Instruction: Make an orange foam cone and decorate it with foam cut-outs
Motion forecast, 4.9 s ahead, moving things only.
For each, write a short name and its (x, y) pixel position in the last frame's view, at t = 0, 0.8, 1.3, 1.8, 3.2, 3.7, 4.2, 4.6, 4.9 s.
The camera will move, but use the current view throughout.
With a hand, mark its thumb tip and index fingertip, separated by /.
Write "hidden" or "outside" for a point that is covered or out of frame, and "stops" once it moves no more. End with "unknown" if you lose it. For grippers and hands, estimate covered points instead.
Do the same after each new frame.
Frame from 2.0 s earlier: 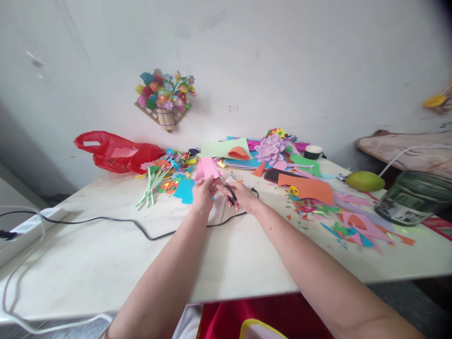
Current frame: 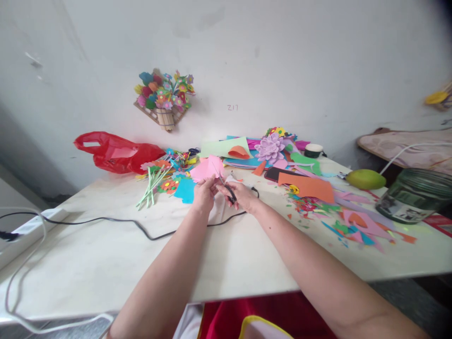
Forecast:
pink foam sheet: (208, 169) (206, 169) (207, 170) (208, 169) (212, 169) (216, 172) stops
left hand: (216, 175)/(214, 179) (217, 175)/(215, 177) (216, 177)/(215, 178) (216, 178)/(214, 179) (212, 175)/(210, 179) (210, 174)/(207, 178) (208, 174)/(205, 178) (208, 175)/(204, 178) (203, 172)/(203, 175)

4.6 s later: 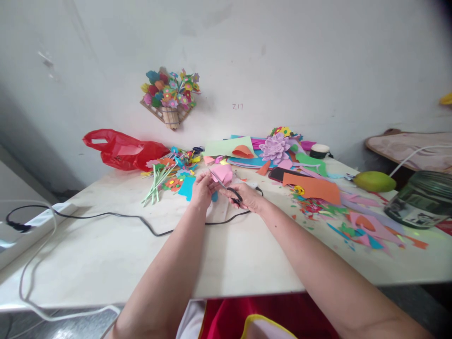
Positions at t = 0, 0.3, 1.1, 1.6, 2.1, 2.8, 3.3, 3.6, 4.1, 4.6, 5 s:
left hand: (212, 173)/(209, 176) (208, 170)/(208, 173) (221, 176)/(218, 179) (220, 177)/(218, 179) (218, 179)/(216, 181) (215, 180)/(214, 181) (216, 179)/(215, 179) (217, 180)/(215, 181) stops
right hand: (220, 193)/(229, 198) (219, 194)/(229, 198) (220, 192)/(221, 191) (220, 191)/(224, 192) stops

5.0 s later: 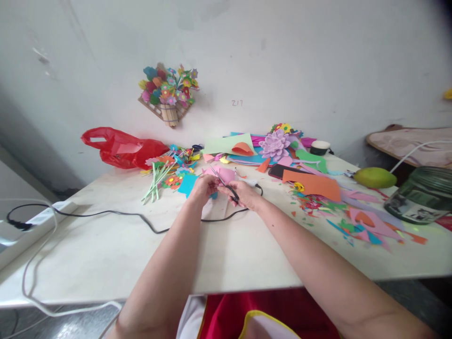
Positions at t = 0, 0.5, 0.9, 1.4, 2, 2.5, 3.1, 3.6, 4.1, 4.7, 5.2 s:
black-handled scissors: (228, 188) (228, 188) (229, 187) (257, 166) (269, 178) (273, 183) stops
pink foam sheet: (224, 174) (224, 174) (225, 174) (231, 179) (234, 180) (230, 178) (226, 173) (264, 172) stops
small pink foam cut-out: hidden hidden hidden hidden hidden hidden hidden (220, 176) (225, 180) (230, 181) (231, 180)
left hand: (216, 179)/(218, 180) (216, 179)/(216, 180) (216, 178)/(217, 179) (217, 176)/(217, 177) (218, 176)/(218, 177) (218, 175)/(217, 176) (220, 175)/(218, 177) (221, 177)/(220, 178) (230, 183)/(227, 185) (228, 180)/(229, 182) (233, 180)/(230, 185)
right hand: (218, 189)/(223, 193) (217, 191)/(225, 193) (218, 191)/(226, 191) (249, 166)/(254, 167) (274, 182)/(274, 178) (239, 189)/(238, 182) (243, 179)/(241, 181) (289, 165)/(292, 152) (226, 179)/(228, 185) (233, 175)/(235, 182) (232, 175)/(234, 183)

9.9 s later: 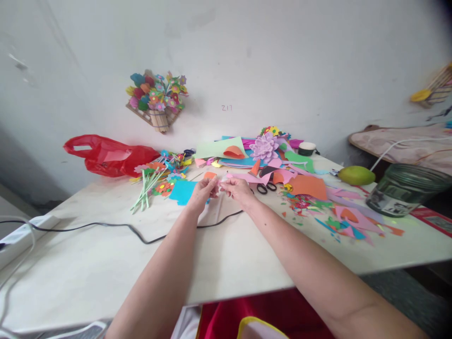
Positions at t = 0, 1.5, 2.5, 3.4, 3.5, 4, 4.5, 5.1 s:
tapered orange foam piece: (209, 177) (209, 177) (210, 181) (224, 173) (223, 176) (221, 179) (220, 181) (218, 182)
left hand: (218, 178)/(217, 185) (224, 185)/(218, 194) (205, 188)/(199, 180) (231, 188)/(215, 172) (230, 187)/(219, 174) (230, 186)/(224, 180) (221, 177)/(225, 184) (217, 176)/(226, 182)
right hand: (219, 183)/(222, 189) (224, 189)/(225, 192) (220, 186)/(221, 189) (224, 176)/(226, 178) (224, 177)/(225, 179) (224, 175)/(223, 177) (224, 176)/(225, 179) (222, 177)/(224, 181)

